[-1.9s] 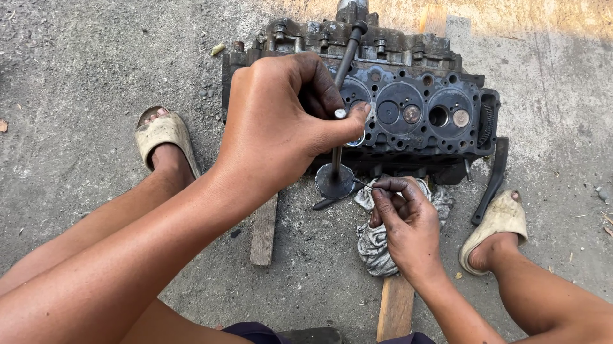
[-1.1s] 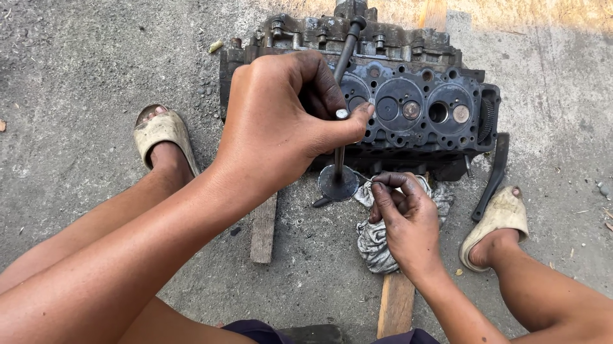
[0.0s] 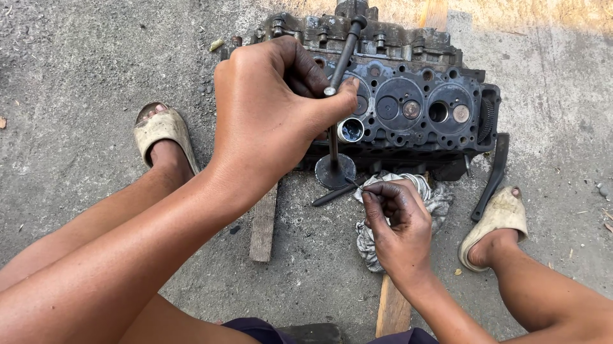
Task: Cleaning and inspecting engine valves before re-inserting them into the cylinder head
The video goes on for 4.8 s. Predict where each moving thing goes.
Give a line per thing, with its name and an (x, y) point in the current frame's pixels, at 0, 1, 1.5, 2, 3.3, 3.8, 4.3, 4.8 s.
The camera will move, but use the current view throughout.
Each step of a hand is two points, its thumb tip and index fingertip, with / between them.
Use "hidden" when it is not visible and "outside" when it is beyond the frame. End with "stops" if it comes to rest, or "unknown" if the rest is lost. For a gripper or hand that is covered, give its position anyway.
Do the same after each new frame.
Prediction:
engine valve: (334, 161) (318, 146) (346, 236) (443, 142) (454, 126) (427, 126) stops
left hand: (348, 87)/(323, 98) (339, 92)/(323, 91) (363, 159)/(344, 158) (300, 243)/(276, 218) (265, 247)/(252, 214) (267, 240)/(256, 207) (321, 232)/(306, 197) outside
right hand: (364, 199)/(366, 196) (371, 130)/(376, 130) (353, 212)/(345, 208) (455, 148)/(448, 137) (428, 129)/(449, 124) (445, 147)/(434, 118) (497, 183)/(489, 170) (479, 210)/(475, 199)

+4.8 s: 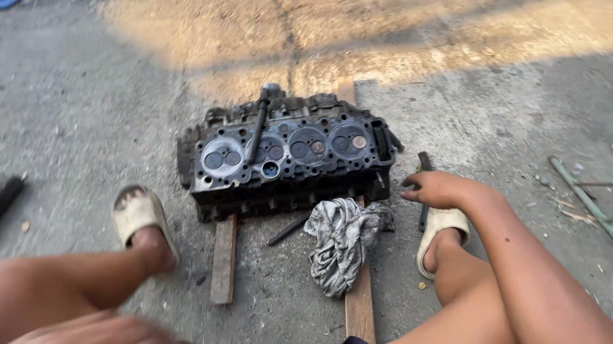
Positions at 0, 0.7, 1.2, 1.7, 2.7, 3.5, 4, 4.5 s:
dirty grey rag: (343, 242) (339, 254) (359, 202) (341, 211) (344, 208) (345, 208) (349, 215) (348, 215)
left hand: (191, 335)/(213, 307) (220, 223)/(234, 221) unknown
right hand: (402, 195)/(406, 189) (350, 243)/(364, 247) (410, 172)/(411, 182) (343, 180)/(350, 170) (344, 179)/(345, 172) (350, 164)/(349, 167) (359, 178)/(357, 175) (367, 182)/(362, 180)

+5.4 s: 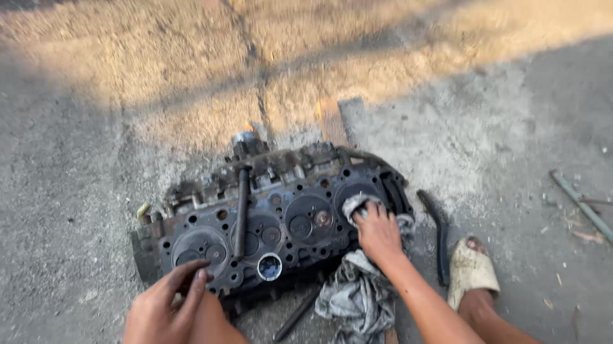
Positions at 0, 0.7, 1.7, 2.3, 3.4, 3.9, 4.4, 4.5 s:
dirty grey rag: (359, 282) (361, 301) (362, 284) (365, 273) (356, 273) (361, 289) (367, 298) (367, 298)
left hand: (204, 282)/(205, 269) outside outside/(297, 327) outside unknown
right hand: (364, 225)/(360, 214) (351, 241)/(349, 222) (354, 219)/(359, 208) (365, 207)/(367, 200) (380, 206)/(379, 200) (369, 291)/(360, 272) (480, 265)/(468, 247) (484, 270)/(486, 255)

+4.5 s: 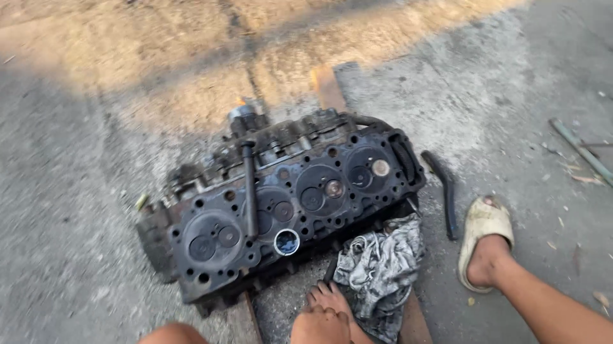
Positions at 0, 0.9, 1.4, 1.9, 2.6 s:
dark valve lapping tool: hidden (404, 290) (431, 296) (445, 221) (392, 195)
left hand: (342, 327)/(332, 323) (345, 328)/(330, 304) (336, 323)/(318, 303) (354, 340)/(333, 311) (360, 308)/(351, 304)
right hand: (480, 232)/(481, 218) (486, 206)/(451, 202) (481, 213)/(449, 212) (498, 209)/(464, 220) (375, 197)/(381, 205)

